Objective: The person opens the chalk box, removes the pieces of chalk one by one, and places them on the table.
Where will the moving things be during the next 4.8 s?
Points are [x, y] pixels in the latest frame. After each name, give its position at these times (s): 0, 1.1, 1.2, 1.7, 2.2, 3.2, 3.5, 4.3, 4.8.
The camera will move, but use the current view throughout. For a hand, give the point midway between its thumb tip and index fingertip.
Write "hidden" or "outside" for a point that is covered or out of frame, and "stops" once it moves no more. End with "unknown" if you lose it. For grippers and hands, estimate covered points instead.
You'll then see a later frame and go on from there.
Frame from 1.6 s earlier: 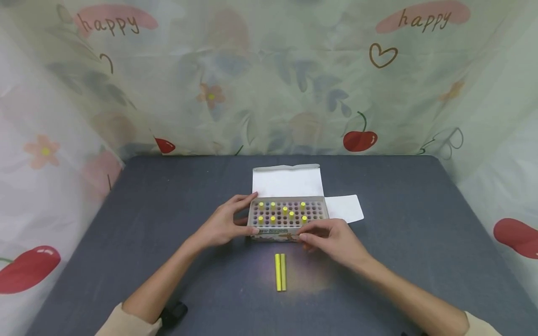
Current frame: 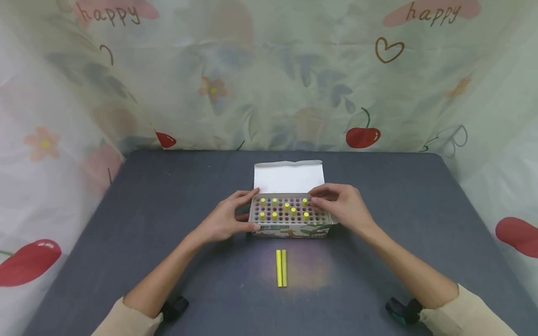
yellow chalk stick: [304, 203] [306, 202] [305, 202] [305, 202] [307, 200] [307, 196] [309, 195] [308, 204] [306, 218]
right hand: [308, 199] [304, 201] [303, 202] [303, 202] [304, 200] [306, 192] [308, 188] [308, 192] [306, 204]

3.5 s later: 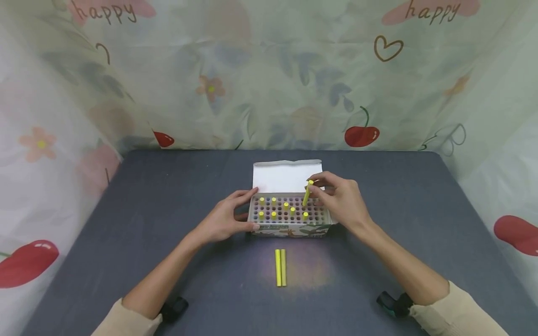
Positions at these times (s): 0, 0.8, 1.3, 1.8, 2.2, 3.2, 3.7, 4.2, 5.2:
yellow chalk stick: [308, 194] [307, 203] [306, 218] [301, 234] [298, 243] [293, 263] [291, 264] [288, 267] [289, 268]
right hand: [307, 187] [307, 192] [305, 204] [298, 218] [295, 227] [290, 244] [289, 245] [288, 247] [288, 250]

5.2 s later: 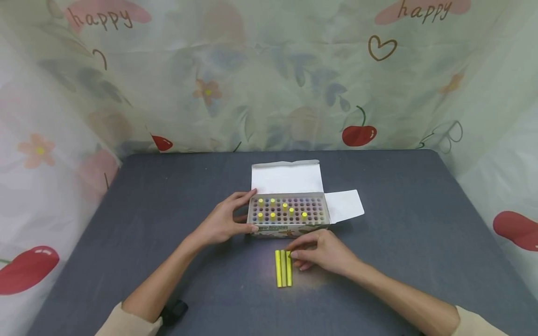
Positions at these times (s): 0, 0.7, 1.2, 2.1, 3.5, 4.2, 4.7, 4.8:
right hand: [288, 250] [294, 237] [302, 227] [307, 211] [300, 215] [302, 208] stops

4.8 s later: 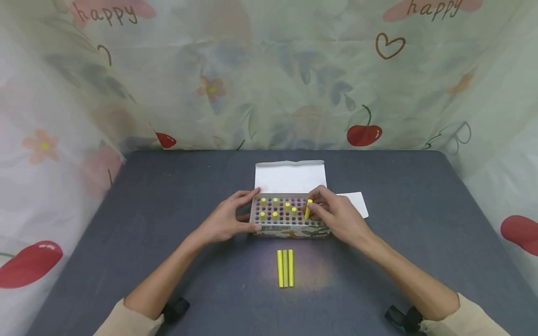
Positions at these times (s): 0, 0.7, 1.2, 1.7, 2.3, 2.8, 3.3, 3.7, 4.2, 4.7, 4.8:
yellow chalk stick: [308, 210] [309, 205] [310, 220] [306, 242] [301, 262] [298, 267] stops
right hand: [305, 204] [309, 195] [307, 206] [301, 227] [297, 244] [295, 248] [296, 247] [293, 244] [294, 211] stops

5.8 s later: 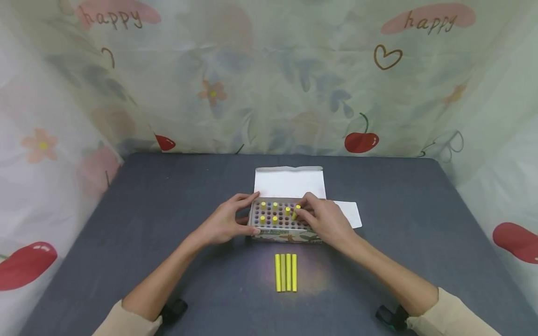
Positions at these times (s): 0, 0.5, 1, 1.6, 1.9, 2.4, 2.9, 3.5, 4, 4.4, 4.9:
yellow chalk stick: [296, 213] [297, 209] [302, 208] [306, 225] [309, 234] [309, 255] [305, 268] [301, 272] stops
right hand: [295, 210] [297, 204] [304, 197] [306, 209] [307, 217] [304, 236] [301, 250] [300, 251] [301, 252] [299, 244] [299, 226]

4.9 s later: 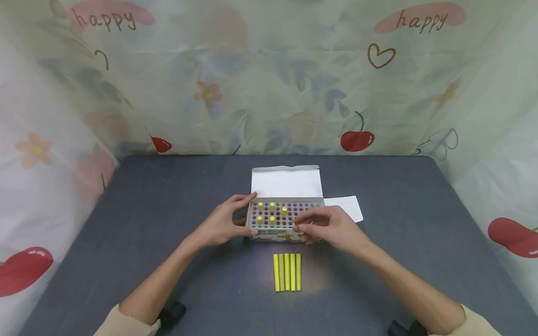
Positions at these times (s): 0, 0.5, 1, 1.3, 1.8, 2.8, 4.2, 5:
yellow chalk stick: [284, 212] [284, 212] [284, 212] [284, 212] [284, 212] [287, 208] [310, 233] [308, 268]
right hand: [296, 225] [292, 212] [287, 205] [285, 206] [282, 210] [286, 204] [307, 217] [303, 248]

